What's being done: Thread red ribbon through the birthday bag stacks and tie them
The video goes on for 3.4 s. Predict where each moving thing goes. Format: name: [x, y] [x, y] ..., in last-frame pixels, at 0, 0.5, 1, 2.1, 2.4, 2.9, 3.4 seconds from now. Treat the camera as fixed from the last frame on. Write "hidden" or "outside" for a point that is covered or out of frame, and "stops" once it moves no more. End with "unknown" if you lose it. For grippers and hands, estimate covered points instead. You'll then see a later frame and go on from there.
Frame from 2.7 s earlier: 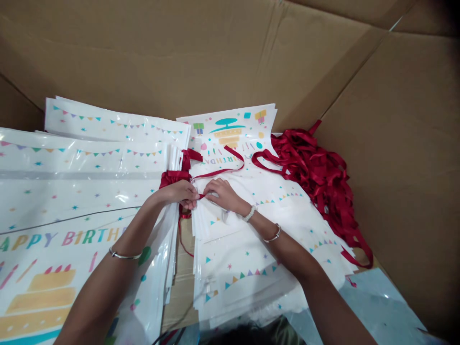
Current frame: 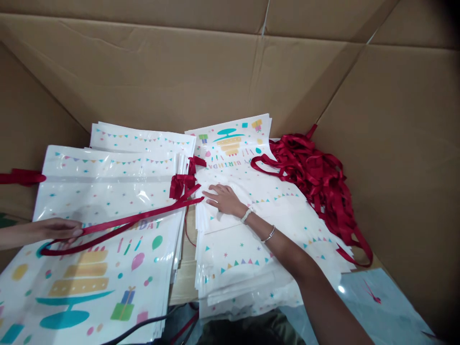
red ribbon strip: hidden hidden hidden [124, 221] [142, 212] [170, 222] [174, 224]

